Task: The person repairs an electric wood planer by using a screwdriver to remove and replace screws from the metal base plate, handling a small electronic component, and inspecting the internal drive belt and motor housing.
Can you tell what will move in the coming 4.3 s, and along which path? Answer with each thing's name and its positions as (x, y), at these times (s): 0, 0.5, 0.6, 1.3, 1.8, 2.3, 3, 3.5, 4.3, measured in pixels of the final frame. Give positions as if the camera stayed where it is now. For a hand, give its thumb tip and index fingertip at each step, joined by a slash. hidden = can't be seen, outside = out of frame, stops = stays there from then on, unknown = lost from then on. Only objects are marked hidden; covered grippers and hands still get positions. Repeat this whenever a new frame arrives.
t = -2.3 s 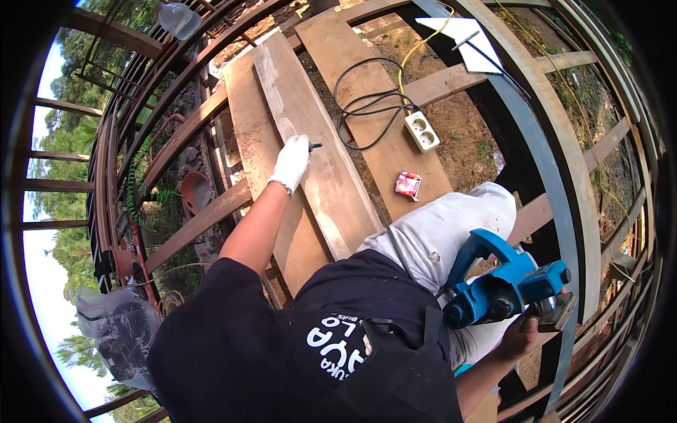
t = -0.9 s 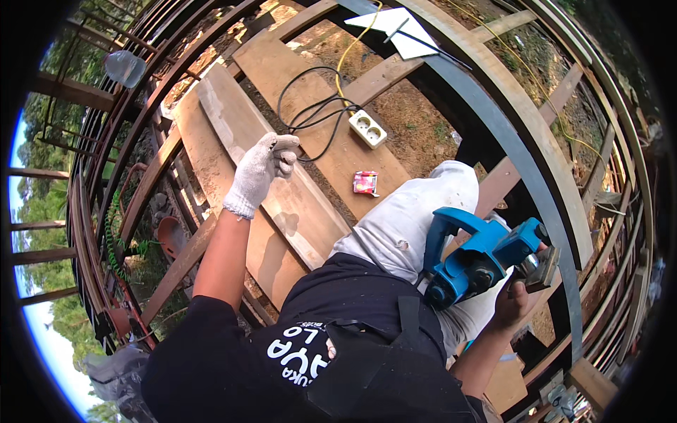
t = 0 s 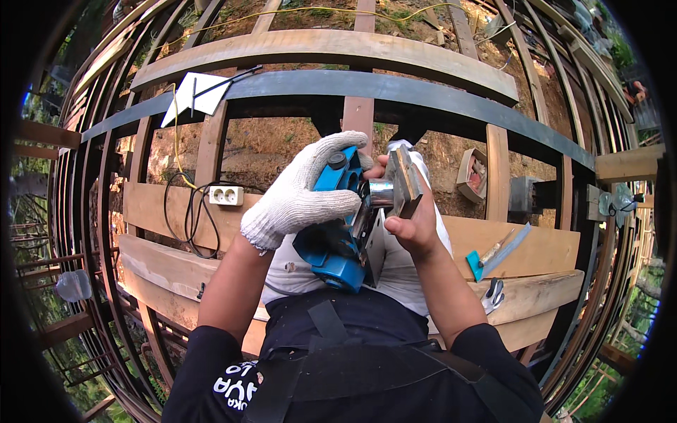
blue electric wood planer: (341, 222) (322, 239) (324, 241) (316, 242) hidden hidden hidden (305, 239) (284, 240)
square metal planer base plate: (400, 184) (385, 197) (394, 198) (456, 224) (455, 238) (449, 239) (451, 239) (447, 240) (429, 246)
black coil spring: hidden (320, 216) (316, 220) (272, 214) hidden hidden hidden (280, 217) (294, 213)
left hand: (358, 211)/(356, 136) (321, 249)/(330, 161) (312, 254)/(323, 164) (225, 255)/(270, 155) unknown
right hand: (383, 224)/(381, 155) (363, 243)/(371, 159) (384, 239)/(377, 159) (493, 226)/(442, 200) (474, 238)/(453, 228) (467, 239)/(453, 240) (462, 244)/(461, 249) (420, 213)/(428, 201) (309, 229)/(301, 202)

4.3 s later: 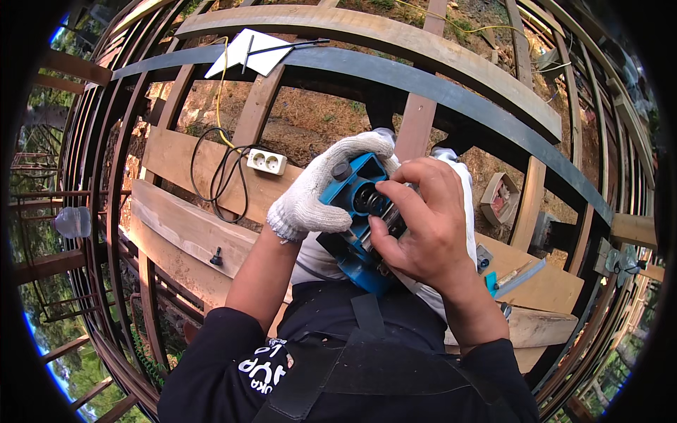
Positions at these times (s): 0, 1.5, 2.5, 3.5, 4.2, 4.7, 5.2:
blue electric wood planer: (362, 227) (342, 225) (354, 220) (332, 217) (340, 230) (188, 195) (177, 221)
black coil spring: (374, 201) (394, 182) (404, 177) (412, 152) (433, 156) (491, 146) (472, 163)
left hand: (350, 224)/(380, 140) (261, 207)/(324, 130) (271, 205)/(328, 132) (289, 176)/(334, 131) (354, 198)/(356, 178) (195, 204)/(190, 195) (183, 229)/(184, 228)
right hand: (383, 221)/(388, 192) (405, 206)/(408, 182) (418, 197)/(420, 180) (428, 172)/(425, 155) (462, 178)/(441, 160) (522, 172)/(497, 154) (497, 179)/(481, 169)

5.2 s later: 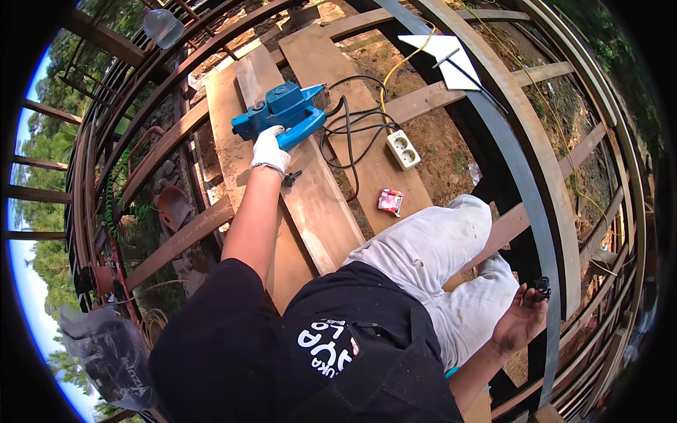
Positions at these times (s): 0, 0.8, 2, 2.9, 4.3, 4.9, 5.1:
blue electric wood planer: (281, 114) (283, 90) (288, 93) (282, 94) stops
black coil spring: (541, 289) (530, 288) (505, 282) (484, 366) (472, 358) (489, 366) (489, 366)
left hand: (278, 125)/(277, 125) (259, 80)/(261, 82) (310, 102)/(300, 95) (484, 186)/(486, 183) (482, 204)/(485, 199) (502, 354)/(502, 342) (489, 363)/(499, 348)
right hand: (544, 309)/(543, 296) (533, 307)/(534, 296) (512, 297)/(516, 290) (487, 372)/(485, 373) (480, 365)/(479, 363) (469, 331)/(473, 322) (471, 343)/(472, 339)

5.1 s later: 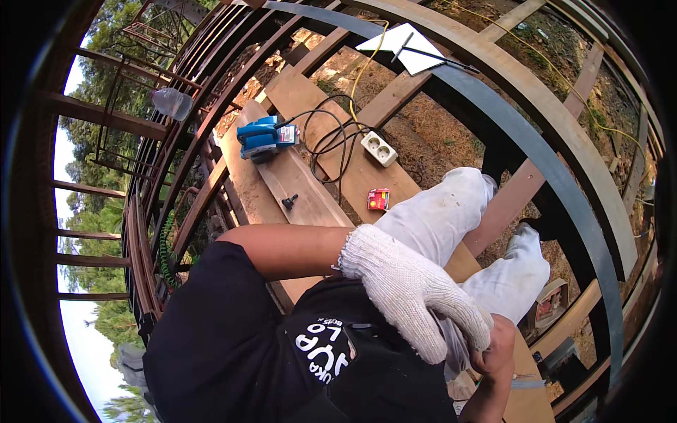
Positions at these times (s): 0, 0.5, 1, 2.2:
left hand: (436, 349)/(475, 332) (376, 353)/(434, 346) (358, 344)/(421, 337) (368, 342)/(424, 333)
right hand: (474, 331)/(474, 326) (442, 336)/(459, 328) (442, 344)/(464, 346) (416, 365)/(440, 364)

